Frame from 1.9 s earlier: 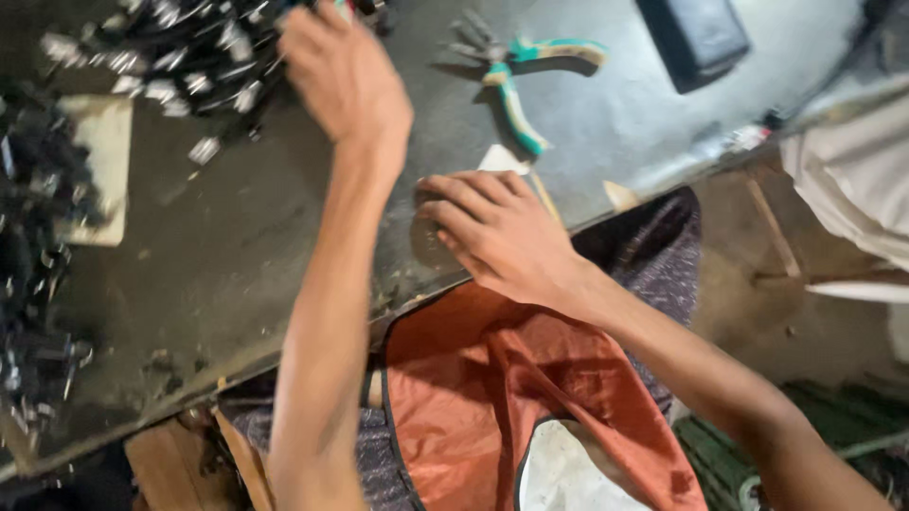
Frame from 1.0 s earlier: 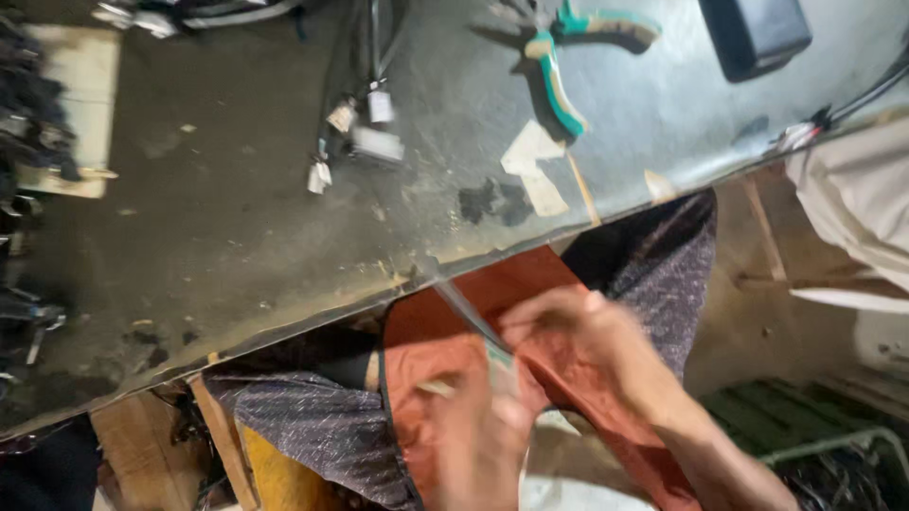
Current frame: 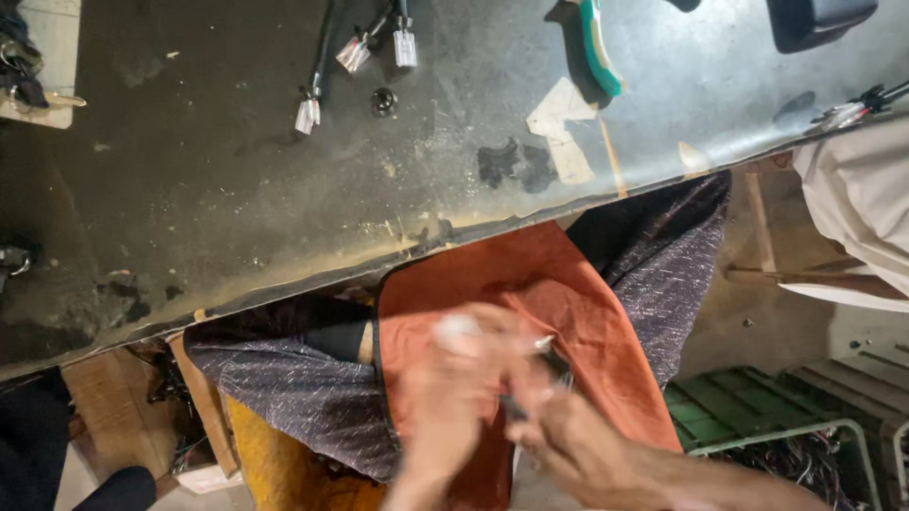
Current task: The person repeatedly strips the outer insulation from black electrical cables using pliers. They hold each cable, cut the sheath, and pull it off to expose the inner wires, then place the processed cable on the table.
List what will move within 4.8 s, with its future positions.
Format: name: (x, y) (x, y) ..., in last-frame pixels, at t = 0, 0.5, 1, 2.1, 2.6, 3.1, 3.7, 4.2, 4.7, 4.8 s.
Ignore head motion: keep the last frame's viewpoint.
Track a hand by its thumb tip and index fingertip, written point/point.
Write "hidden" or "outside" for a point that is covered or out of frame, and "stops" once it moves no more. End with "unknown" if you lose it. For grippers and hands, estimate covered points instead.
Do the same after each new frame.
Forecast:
green-handled needle-nose pliers: (596, 26) (596, 26) (596, 26) (596, 50) (649, 395) (636, 345) (611, 339) (602, 386) (651, 48) (640, 28)
black cable with key switch and white connector: (508, 390) (628, 312) (657, 310) (698, 345) (655, 308) (528, 282) (511, 225) (350, 342) (38, 231) hidden
left hand: (454, 336)/(467, 349) (561, 386)/(551, 361) (538, 385)/(547, 365) (464, 402)/(535, 415) (500, 382)/(541, 385) (511, 380)/(559, 368) (543, 360)/(547, 348) (548, 381)/(531, 350) (171, 235)/(110, 219) (143, 178)/(58, 166)
right hand: (522, 428)/(526, 418) (592, 354)/(587, 331) (572, 403)/(568, 383) (616, 82)/(642, 42) (685, 414)/(649, 356) (686, 337)/(644, 292) (665, 349)/(637, 305) (657, 371)/(663, 355) (639, 91)/(661, 15) (633, 76)/(683, 7)

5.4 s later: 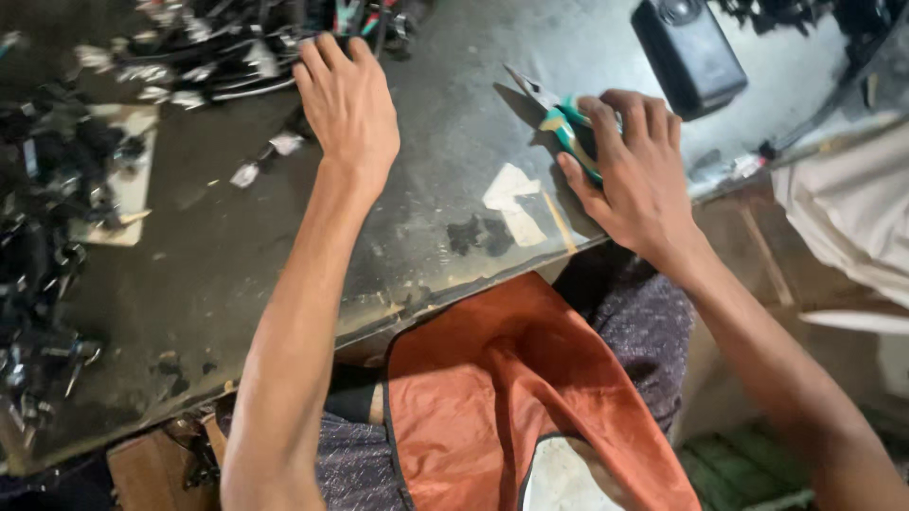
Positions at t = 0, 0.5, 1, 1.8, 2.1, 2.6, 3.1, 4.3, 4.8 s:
green-handled needle-nose pliers: (568, 122) (564, 150) stops
black cable with key switch and white connector: (324, 57) (405, 268) (475, 453) (646, 384) (662, 372) (638, 397) (649, 391) (621, 330) (676, 428)
left hand: (361, 66)/(346, 29) (455, 293)/(442, 290) (451, 402)/(459, 415) (518, 402)/(531, 416) (557, 430)/(554, 397) (535, 414)/(545, 401) (525, 422)/(529, 406) (520, 437)/(508, 421) (515, 411)/(548, 413)
right hand: (565, 160)/(585, 102) (553, 338)/(530, 256) (520, 474)/(510, 470) (584, 405)/(559, 384) (606, 427)/(594, 395) (560, 449)/(557, 430) (577, 471)/(562, 449) (564, 452)/(551, 407) (551, 431)/(546, 415)

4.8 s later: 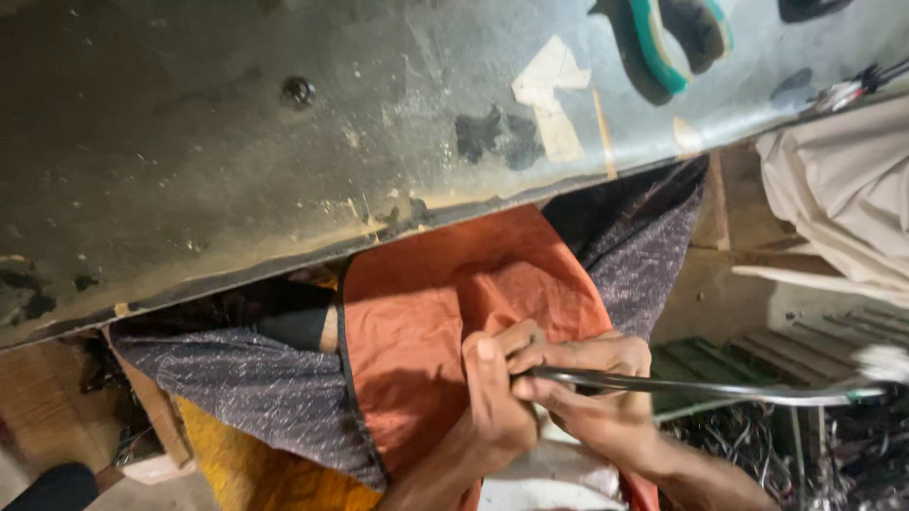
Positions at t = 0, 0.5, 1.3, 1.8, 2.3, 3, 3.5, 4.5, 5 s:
green-handled needle-nose pliers: (670, 23) (634, 13) (607, 335) (610, 352) (590, 328) (566, 334) (557, 377) outside outside
black cable with key switch and white connector: (682, 387) (695, 352) (681, 338) (483, 219) (496, 207) (543, 225) (417, 268) hidden hidden
black cable with key switch and white connector: outside outside outside outside outside outside outside outside (427, 456)
left hand: (506, 357)/(535, 357) (475, 411)/(538, 410) (513, 382)/(546, 344) (522, 368)/(521, 345) (476, 365)/(539, 352) (487, 368)/(531, 365) (518, 408)/(504, 380) (463, 58)/(466, 26) (399, 376)/(417, 358)
right hand: (540, 377)/(534, 359) (625, 66)/outside (624, 327)/(613, 301) (630, 365)/(627, 323) (655, 333)/(599, 291) (601, 330)/(571, 288) (587, 387)/(610, 351) outside (483, 460)/(469, 451)

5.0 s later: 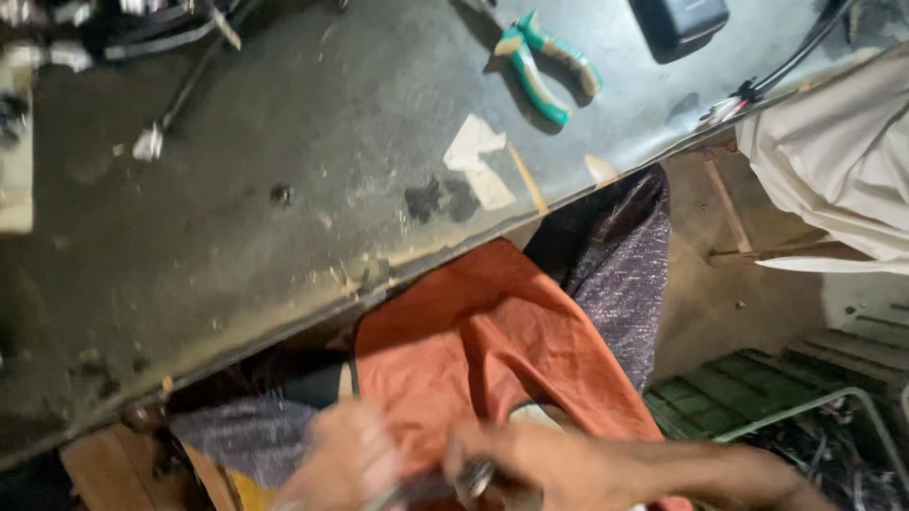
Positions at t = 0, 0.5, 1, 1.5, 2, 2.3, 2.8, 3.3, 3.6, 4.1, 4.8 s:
green-handled needle-nose pliers: (534, 51) (534, 51) (534, 51) (534, 51) (534, 51) (534, 51) (608, 381) (580, 360) (607, 375) (570, 370) (529, 251)
black cable with key switch and white connector: (426, 485) (536, 269) (684, 339) (678, 357) (661, 409) (675, 303) (572, 269) (586, 313) (498, 258) (510, 267) (382, 413)
left hand: (372, 406)/(390, 391) (549, 422)/(543, 398) (537, 412)/(520, 373) (502, 398)/(521, 376) (482, 369)/(535, 402) (469, 390)/(520, 395) (460, 384)/(516, 412) (474, 395)/(536, 398) (485, 400)/(539, 390) (506, 406)/(530, 397) (416, 385)/(375, 337)
right hand: (474, 483)/(466, 478) (542, 342)/(533, 367) (585, 401)/(562, 372) (547, 418)/(547, 355) (538, 392)/(528, 374) (526, 289)/(518, 259) (619, 393)/(582, 336) (584, 345)/(576, 331) (651, 388)/(619, 353) (606, 354)/(582, 330) (550, 259)/(516, 238)

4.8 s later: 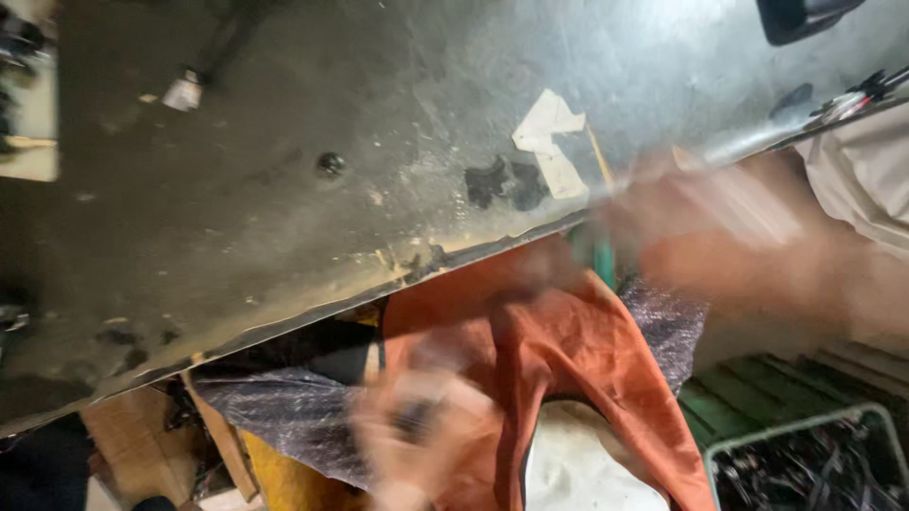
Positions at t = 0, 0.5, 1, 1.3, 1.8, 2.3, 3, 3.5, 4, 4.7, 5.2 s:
green-handled needle-nose pliers: (596, 248) (635, 42) (661, 68) (661, 68) (661, 68) (661, 68) (661, 68) (661, 68) (738, 251) (643, 374) (633, 359)
black cable with key switch and white connector: (224, 40) (224, 40) (530, 444) (575, 393) (621, 339) (770, 396) (682, 326) (779, 361) (623, 245) (534, 289) (512, 247)
left hand: (464, 384)/(419, 326) (316, 28)/outside (434, 417)/(385, 306) (462, 380)/(444, 312) (559, 395)/(549, 363) (594, 428)/(578, 385) (558, 391)/(571, 393) (520, 376)/(551, 388) (507, 394)/(548, 421) (535, 404)/(575, 401) (567, 394)/(561, 371)
right hand: (617, 258)/(581, 232) (633, 88)/(671, 34) (624, 327)/(620, 293) outside (629, 351)/(601, 344) (641, 422)/(626, 373) (584, 417)/(601, 394) (530, 403)/(521, 378) (646, 307)/(619, 296) (685, 364)/(660, 335) (662, 372)/(654, 334)

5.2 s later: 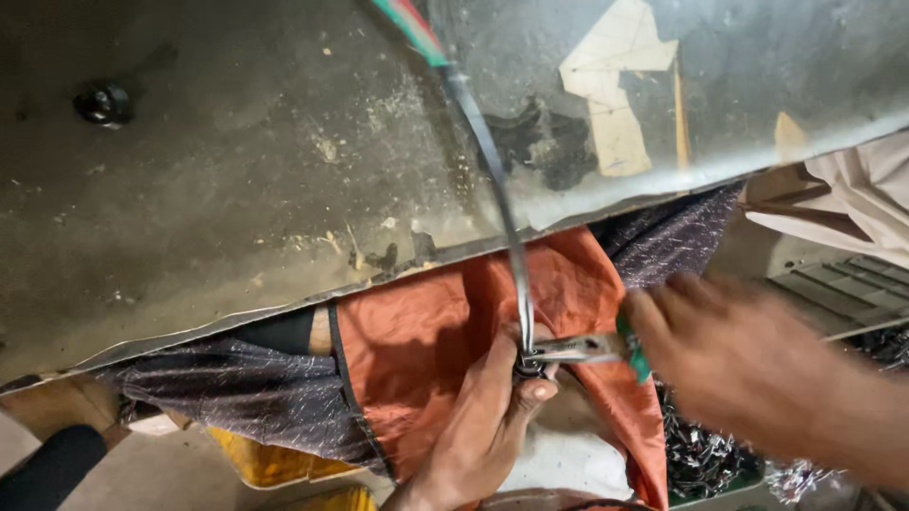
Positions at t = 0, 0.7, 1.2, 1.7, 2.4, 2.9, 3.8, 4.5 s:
green-handled needle-nose pliers: (628, 348) (590, 404) outside outside outside stops
black cable with key switch and white connector: (500, 199) (343, 430) outside hidden hidden hidden hidden hidden
black cable with key switch and white connector: hidden hidden hidden hidden (633, 291) (478, 460) (754, 327) (690, 342)
left hand: (553, 386)/(546, 356) (540, 411)/(521, 380) outside unknown
right hand: (652, 359)/(647, 314) (640, 390)/(648, 378) (718, 15)/outside (695, 12)/outside (689, 361)/(591, 357) outside/(512, 475) (613, 408)/(595, 389) (573, 429)/(574, 397)

